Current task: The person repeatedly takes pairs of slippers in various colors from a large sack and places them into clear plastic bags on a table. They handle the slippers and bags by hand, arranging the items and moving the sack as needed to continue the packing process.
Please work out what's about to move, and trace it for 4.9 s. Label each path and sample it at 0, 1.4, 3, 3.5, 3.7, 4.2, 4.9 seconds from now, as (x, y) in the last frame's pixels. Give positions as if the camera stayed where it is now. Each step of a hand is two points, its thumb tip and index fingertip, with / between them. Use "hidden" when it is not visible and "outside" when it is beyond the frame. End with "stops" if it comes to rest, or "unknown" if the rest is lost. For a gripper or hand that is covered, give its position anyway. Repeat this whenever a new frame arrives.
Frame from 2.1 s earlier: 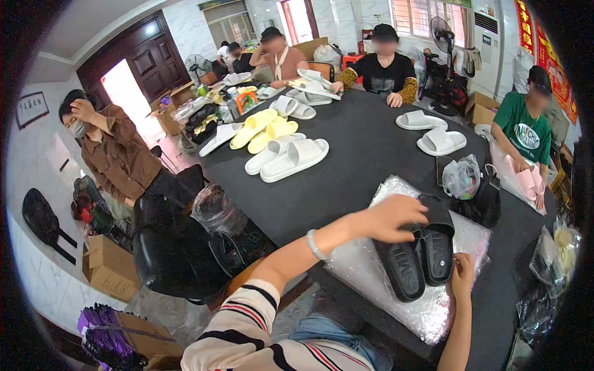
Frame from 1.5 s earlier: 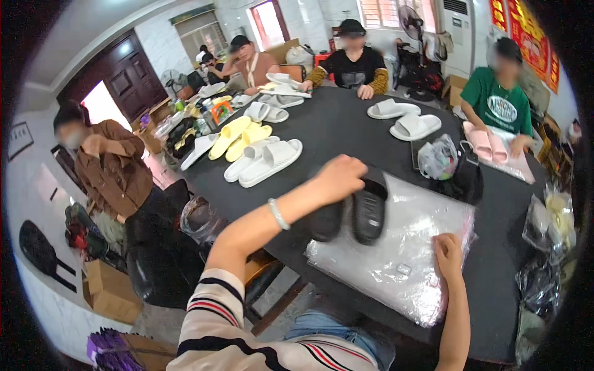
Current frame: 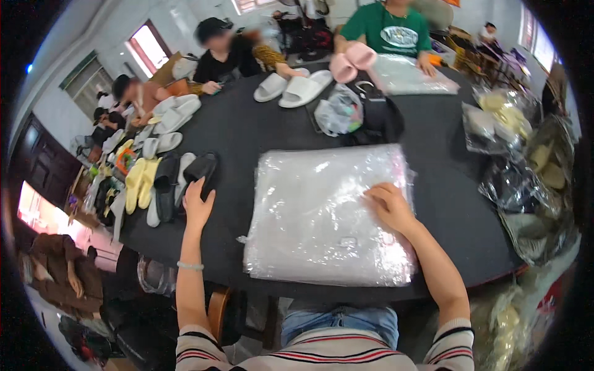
clear plastic bag: (329, 215) (342, 218) (341, 218) (334, 218) (339, 214) stops
left hand: (212, 192)/(203, 177) (249, 256)/(246, 244) (273, 258)/(277, 241) (271, 264)/(275, 246) (276, 270)/(277, 250) (312, 232)/(313, 204) (330, 232)/(327, 203)
right hand: (374, 202)/(369, 195) (426, 158)/(417, 159) (378, 276)/(351, 243) (368, 242)/(356, 208) (373, 221)/(371, 193) (377, 210)/(372, 189) (494, 126)/(505, 138)

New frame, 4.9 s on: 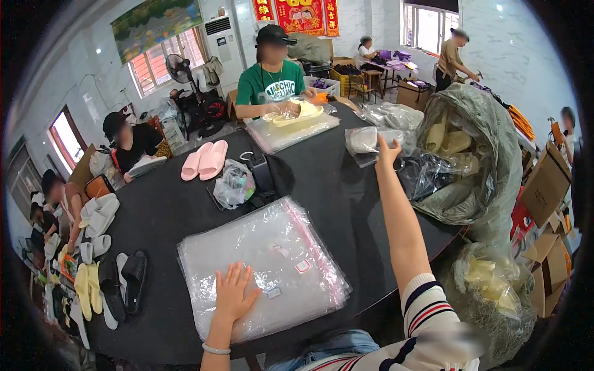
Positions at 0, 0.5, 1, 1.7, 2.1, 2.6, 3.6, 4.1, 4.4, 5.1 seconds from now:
pair of light grey slippers: (376, 141) (376, 144) (243, 163) (253, 276) (255, 276) (253, 275) (258, 272) (314, 247) (313, 247) (371, 183)
clear plastic bag: (376, 145) (376, 147) (252, 174) (257, 280) (260, 279) (266, 277) (258, 276) (264, 275) (258, 275) (251, 282)
left hand: (261, 290)/(249, 267) (263, 289)/(252, 267) (189, 270)/(204, 259) (207, 274)/(202, 260) (203, 275)/(195, 260) (208, 279)/(196, 260) (202, 274)/(190, 258) (202, 277)/(190, 257) (194, 270)/(183, 250) (249, 295)/(232, 274)
right hand: (381, 135)/(396, 138) (403, 136)/(404, 139) (357, 205)/(348, 194) (311, 243)/(315, 233) (320, 250)/(325, 260) (339, 237)/(339, 248) (298, 262)/(306, 258) (350, 237)/(338, 218) (333, 242)/(320, 226) (388, 179)/(386, 182)

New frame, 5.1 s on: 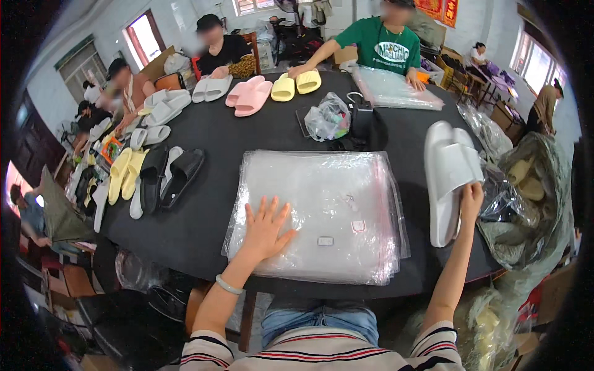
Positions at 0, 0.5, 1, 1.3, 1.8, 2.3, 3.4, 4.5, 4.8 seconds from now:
pair of light grey slippers: (451, 178) (319, 205) (326, 214) (323, 212) (217, 196) (119, 171) (132, 163) stops
pair of black slippers: (503, 199) (503, 199) (503, 199) (503, 199) (503, 199) (503, 199) (503, 199) (503, 199) (484, 165)
clear plastic bag: (505, 199) (505, 199) (505, 199) (505, 199) (505, 199) (505, 199) (505, 199) (505, 199) (487, 167)
left hand: (295, 232)/(288, 204) (269, 218)/(267, 200) (289, 220)/(288, 202) (341, 224)/(340, 206) (191, 145)/(183, 147) (147, 154)/(135, 138) (226, 184)/(226, 178) (249, 202)/(245, 182) (249, 203)/(246, 183)
right hand: (466, 182)/(463, 185) (325, 201)/(336, 201) (346, 204)/(340, 203) (354, 205)/(345, 195) (363, 194)/(357, 191) (357, 202)/(352, 198) (393, 167)/(392, 161) (466, 190)/(480, 191) (462, 188)/(483, 190)

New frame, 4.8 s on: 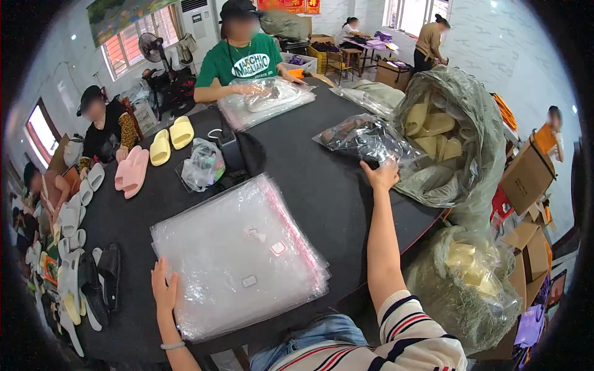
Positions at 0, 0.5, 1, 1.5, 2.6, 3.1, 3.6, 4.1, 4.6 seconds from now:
pair of black slippers: (365, 140) (363, 124) (201, 225) (202, 260) (198, 260) (200, 268) (195, 273) (300, 240) (314, 233)
clear plastic bag: (368, 142) (365, 127) (224, 226) (216, 257) (224, 254) (235, 255) (240, 248) (245, 259) (234, 260)
left hand: (175, 275)/(163, 258) (179, 275)/(165, 258) (181, 274)/(166, 256) (176, 274)/(167, 256) (173, 277)/(170, 269) (184, 282)/(173, 266) (181, 277)/(182, 267) (177, 277)/(177, 268) (158, 273)/(154, 263)
right hand: (366, 163)/(389, 153) (376, 142)/(375, 141) (272, 273)/(266, 266) (274, 269)/(259, 248) (296, 262)/(282, 268) (270, 250)/(250, 248) (243, 252)/(248, 246) (349, 179)/(350, 189) (355, 208)/(334, 187)

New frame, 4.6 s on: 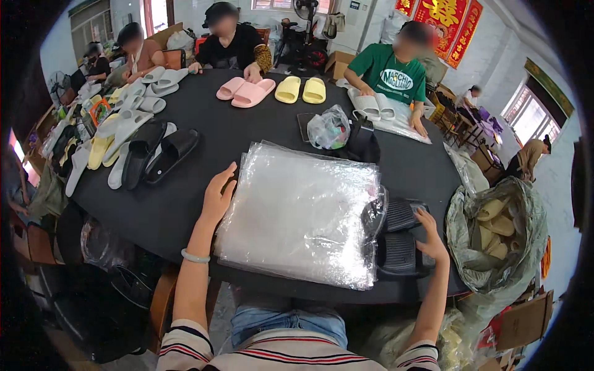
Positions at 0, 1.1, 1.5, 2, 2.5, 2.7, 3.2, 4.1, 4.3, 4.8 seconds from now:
pair of black slippers: (397, 237) (318, 203) (324, 206) (346, 211) (354, 212) (371, 210) (279, 193) (101, 120) (104, 131) (109, 144)
left hand: (233, 182)/(237, 171) (259, 221)/(259, 192) (258, 219)/(256, 189) (329, 212)/(327, 194) (327, 174)/(323, 180) (300, 157)/(298, 165) (211, 136)/(203, 143) (93, 89)/(88, 76) (127, 127)/(118, 107) (263, 191)/(260, 170)
right hand: (418, 242)/(418, 216) (334, 201)/(331, 174) (358, 203)/(356, 197) (356, 203)/(356, 194) (363, 198)/(354, 194) (361, 199)/(350, 198) (352, 204)/(348, 202) (356, 206)/(355, 207) (358, 207)/(356, 207) (349, 241)/(350, 210)

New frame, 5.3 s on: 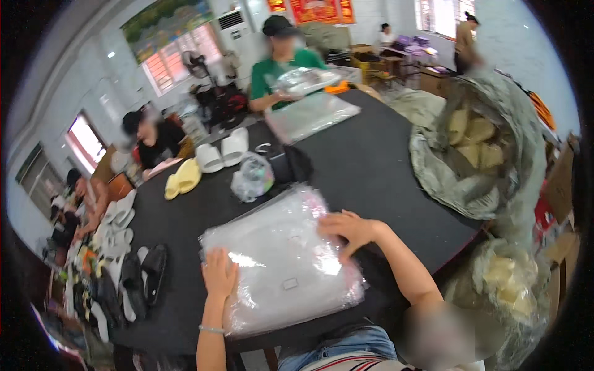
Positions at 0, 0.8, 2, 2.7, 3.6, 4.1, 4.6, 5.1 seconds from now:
pair of light grey slippers: hidden hidden (457, 134) (328, 157) (282, 258) (273, 265) (276, 267) (265, 261)
clear plastic bag: hidden hidden (455, 136) (326, 163) (288, 260) (278, 267) (280, 269) (276, 263)
left hand: (236, 266)/(223, 250) (233, 267)/(222, 250) (231, 271)/(220, 254) (239, 267)/(225, 252) (229, 264)/(223, 259) (231, 264)/(228, 254) (230, 262)/(225, 250) (221, 259)/(216, 247)
right hand: (346, 264)/(320, 228) (485, 170)/(491, 156) (443, 138)/(435, 130) (377, 145)/(348, 116) (331, 331)/(296, 318) (344, 271)/(338, 271) (342, 261)/(333, 258) (270, 266)/(259, 252)

